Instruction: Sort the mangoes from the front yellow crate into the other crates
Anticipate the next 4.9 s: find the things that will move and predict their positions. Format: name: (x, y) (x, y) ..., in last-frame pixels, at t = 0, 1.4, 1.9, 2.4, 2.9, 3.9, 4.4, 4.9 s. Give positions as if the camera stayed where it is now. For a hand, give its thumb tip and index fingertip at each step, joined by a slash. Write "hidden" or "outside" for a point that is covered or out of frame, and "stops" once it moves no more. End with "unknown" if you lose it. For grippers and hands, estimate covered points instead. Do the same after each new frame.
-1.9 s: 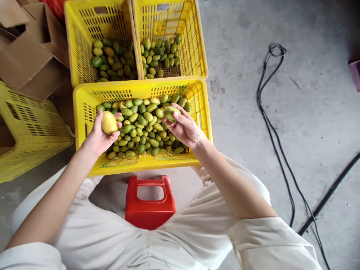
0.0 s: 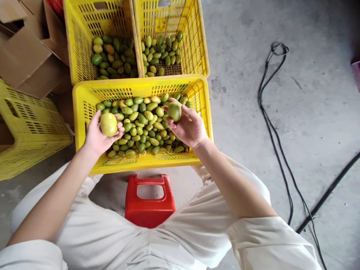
yellow mango: (109, 124) (111, 120) (113, 118) (113, 118) (114, 121) (115, 123) (113, 120) (109, 118)
light green mango: (174, 111) (183, 111) (180, 108) (180, 108) (177, 109) (171, 113) (175, 116) (177, 113)
left hand: (103, 102)/(113, 114) (107, 107)/(116, 111) (113, 110)/(111, 113) (114, 117)/(110, 109) (118, 114)/(113, 112) (111, 106)/(114, 111) (110, 108)/(114, 109) (104, 103)/(108, 109)
right hand: (175, 101)/(169, 102) (185, 92)/(178, 106) (183, 99)/(176, 100) (183, 93)/(175, 100) (175, 103)/(173, 102) (170, 113)/(170, 102) (170, 110)/(171, 103) (180, 93)/(171, 109)

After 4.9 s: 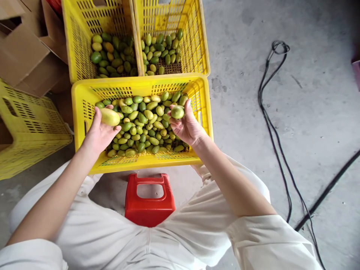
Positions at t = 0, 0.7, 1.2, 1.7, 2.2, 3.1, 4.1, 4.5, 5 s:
yellow mango: (109, 117) (117, 120) (122, 119) (108, 120) (117, 123) (109, 121) (113, 119) (117, 120) (109, 115)
light green mango: (177, 113) (171, 117) (175, 118) (170, 114) (176, 114) (173, 114) (175, 116) (174, 112) (171, 109)
left hand: (104, 102)/(108, 108) (110, 105)/(118, 113) (121, 116)/(115, 114) (104, 101)/(112, 108) (113, 112)/(118, 113) (107, 103)/(116, 111) (111, 104)/(112, 112) (112, 110)/(119, 110) (112, 111)/(106, 109)
right hand: (180, 92)/(172, 108) (164, 106)/(168, 112) (171, 106)/(175, 111) (172, 109)/(168, 104) (175, 97)/(170, 104) (173, 108)/(172, 109) (176, 107)/(171, 103) (173, 100)/(170, 108) (172, 99)/(170, 105)

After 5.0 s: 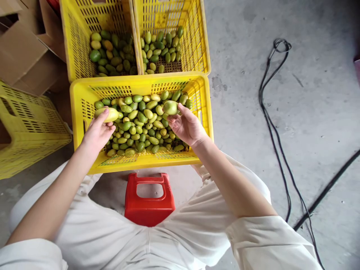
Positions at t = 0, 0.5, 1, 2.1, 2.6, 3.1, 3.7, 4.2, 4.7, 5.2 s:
yellow mango: (108, 115) (107, 120) (109, 116) (111, 120) (110, 116) (111, 129) (106, 132) (102, 134) (106, 135) (94, 42)
light green mango: (171, 108) (179, 110) (175, 109) (172, 111) (183, 110) (175, 126) (172, 88) hidden hidden hidden
left hand: (111, 110)/(105, 109) (107, 104)/(105, 110) (102, 112)/(106, 109) (113, 105)/(113, 115) (104, 109)/(112, 106) (111, 124)/(112, 120) (107, 126)/(109, 124) (102, 128)/(104, 125) (108, 130)/(108, 127) (82, 35)/(83, 36)
right hand: (171, 98)/(169, 104) (179, 89)/(171, 103) (178, 99)/(178, 101) (172, 97)/(173, 103) (182, 89)/(177, 102) (171, 120)/(173, 120) (169, 84)/(174, 81) (183, 116)/(188, 117) (179, 148)/(179, 152) (178, 148)/(175, 151)

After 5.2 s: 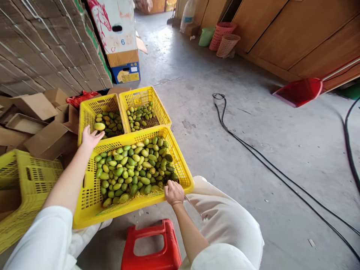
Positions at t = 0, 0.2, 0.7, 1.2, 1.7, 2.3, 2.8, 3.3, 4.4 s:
green mango with yellow patch: hidden hidden (119, 170) (101, 187) (101, 186) (112, 173) (101, 166) (114, 170) (108, 171)
dark green mango: (169, 157) (169, 157) (169, 157) (169, 157) (169, 157) (150, 161) (150, 157) (142, 161) (146, 164)
left hand: (93, 125)/(93, 125) (102, 140)/(105, 139) (126, 172)/(120, 168) (112, 184)/(105, 185) (112, 185)/(106, 181) (111, 165)/(110, 164) (97, 154)/(102, 163) (114, 161)/(116, 165) (109, 166)/(108, 160)
right hand: (169, 186)/(166, 189) (169, 186)/(166, 189) (169, 186)/(167, 189) (165, 174)/(168, 172) (165, 172)/(168, 168) (143, 163)/(148, 160) (144, 145)/(147, 155) (140, 153)/(140, 156) (141, 158)/(145, 154)

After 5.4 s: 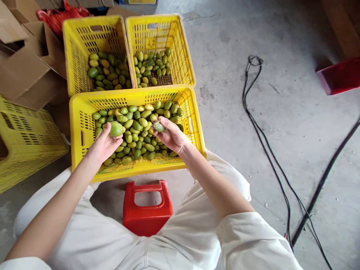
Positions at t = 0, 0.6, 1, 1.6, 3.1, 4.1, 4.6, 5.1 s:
green mango with yellow patch: (115, 129) (114, 127) (116, 130) (118, 131) (105, 122) (110, 130) (108, 126) (103, 128)
dark green mango: (159, 127) (156, 123) (157, 128) (153, 128) (162, 123) (160, 124) (161, 118) (164, 128)
left hand: (111, 115)/(113, 124) (109, 118)/(114, 121) (110, 122)/(118, 118) (113, 127)/(118, 119) (96, 114)/(103, 118) (110, 116)/(112, 119) (102, 117)/(106, 118) (98, 117)/(104, 121)
right hand: (153, 117)/(159, 118) (155, 116)/(156, 115) (151, 118)/(153, 120) (148, 119)/(151, 121) (160, 112)/(159, 117) (157, 108)/(155, 121) (161, 107)/(157, 114) (159, 118)/(163, 119)

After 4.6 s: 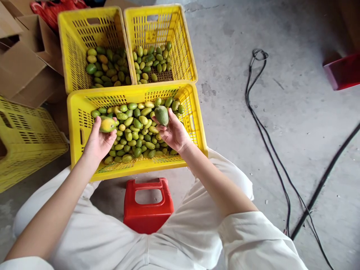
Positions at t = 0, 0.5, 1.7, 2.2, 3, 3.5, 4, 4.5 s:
green mango with yellow patch: (107, 124) (102, 126) (112, 126) (112, 126) (107, 126) (109, 125) (115, 127) (119, 130)
dark green mango: (161, 116) (164, 126) (161, 124) (160, 118) (162, 116) (163, 117) (158, 122) (159, 121)
left hand: (101, 115)/(105, 117) (97, 115)/(103, 119) (110, 116)/(113, 117) (107, 115)/(109, 115) (105, 114)/(102, 119) (103, 114)/(111, 115) (112, 117)/(111, 120) (115, 123)/(123, 117)
right hand: (161, 104)/(157, 112) (160, 116)/(164, 116) (161, 115)/(157, 117) (156, 112)/(157, 113) (159, 106)/(156, 111) (160, 109)/(162, 114) (155, 115)/(154, 112) (154, 119)/(154, 111)

